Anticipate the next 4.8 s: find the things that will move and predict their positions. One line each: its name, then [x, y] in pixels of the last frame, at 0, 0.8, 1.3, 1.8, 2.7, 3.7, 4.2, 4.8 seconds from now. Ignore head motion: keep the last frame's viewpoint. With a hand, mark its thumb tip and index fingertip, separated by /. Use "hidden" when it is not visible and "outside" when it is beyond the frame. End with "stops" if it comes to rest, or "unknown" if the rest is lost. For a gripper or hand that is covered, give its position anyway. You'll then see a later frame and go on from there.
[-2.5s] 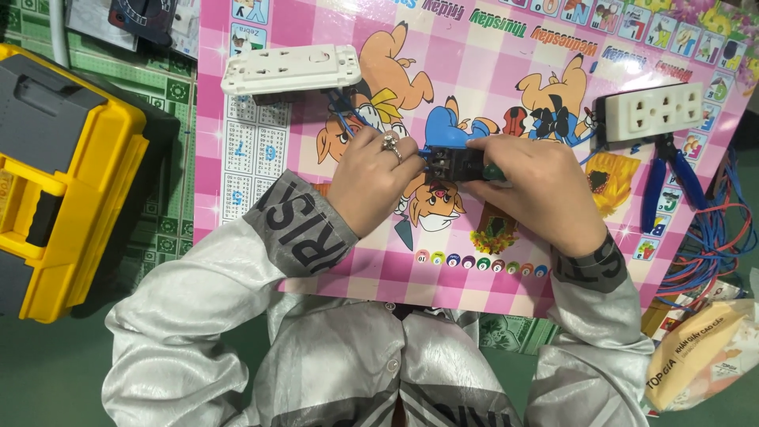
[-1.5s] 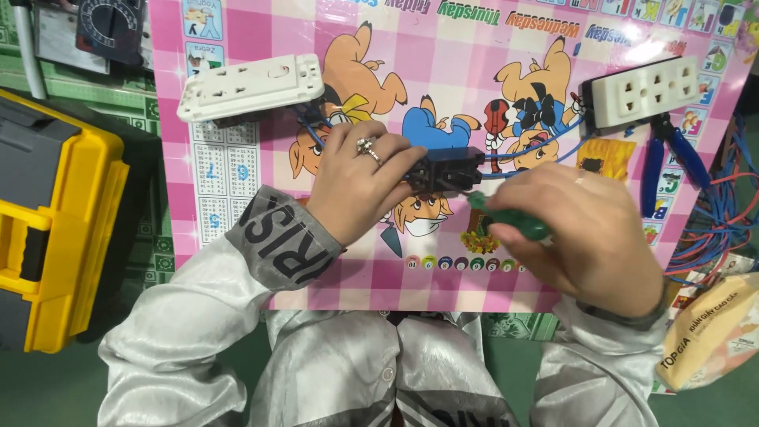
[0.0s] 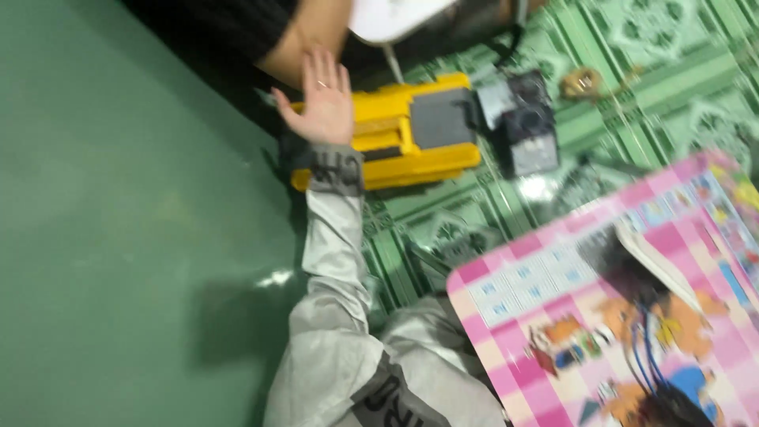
green-handled screwdriver: hidden [717, 426] [691, 423] [681, 410] outside outside outside outside
small black electrical breaker with blue wires: [674, 409] [674, 409] [658, 380] [672, 379] [667, 391] [645, 382] [659, 394] [659, 394]
left hand: [295, 115]/[327, 16] [290, 81]/[293, 51] [566, 355]/[656, 336] [604, 362]/[643, 356] [607, 366]/[640, 364] [594, 362]/[636, 354] [311, 13]/[299, 20] [581, 285]/[609, 257]
right hand: [272, 91]/[303, 56] [403, 195]/[423, 167] [667, 416]/[687, 405] [668, 405]/[695, 415] [652, 419]/[661, 419] [654, 398]/[641, 408] unknown

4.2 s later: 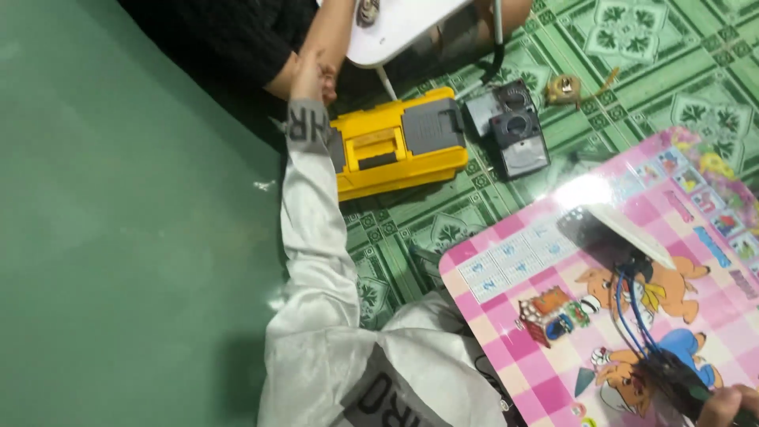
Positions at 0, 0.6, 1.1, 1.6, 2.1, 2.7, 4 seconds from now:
green-handled screwdriver: [683, 426] outside [687, 420] [666, 419] outside outside [669, 420]
small black electrical breaker with blue wires: [670, 377] [670, 377] [638, 366] [644, 371] [657, 378] [635, 374] [639, 384]
left hand: [311, 49]/[302, 55] [571, 273]/[600, 243] [603, 364]/[635, 352] [610, 368]/[646, 355] [623, 372]/[655, 355] [607, 369]/[645, 358] [608, 369]/[648, 361]

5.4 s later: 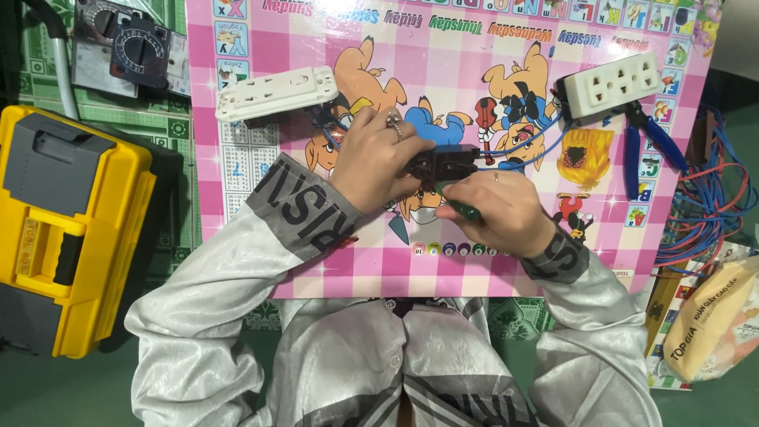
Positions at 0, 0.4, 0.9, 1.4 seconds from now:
green-handled screwdriver: [460, 205] [530, 189] [727, 176] hidden
small black electrical breaker with blue wires: [442, 165] [439, 162] [432, 152] [432, 152]
left hand: [417, 173]/[429, 145] [416, 173]/[425, 143] [401, 148]/[404, 106] [273, 92]/[230, 30]
right hand: [436, 207]/[443, 193] [531, 192]/[522, 180] outside/[750, 158] outside/[754, 141]

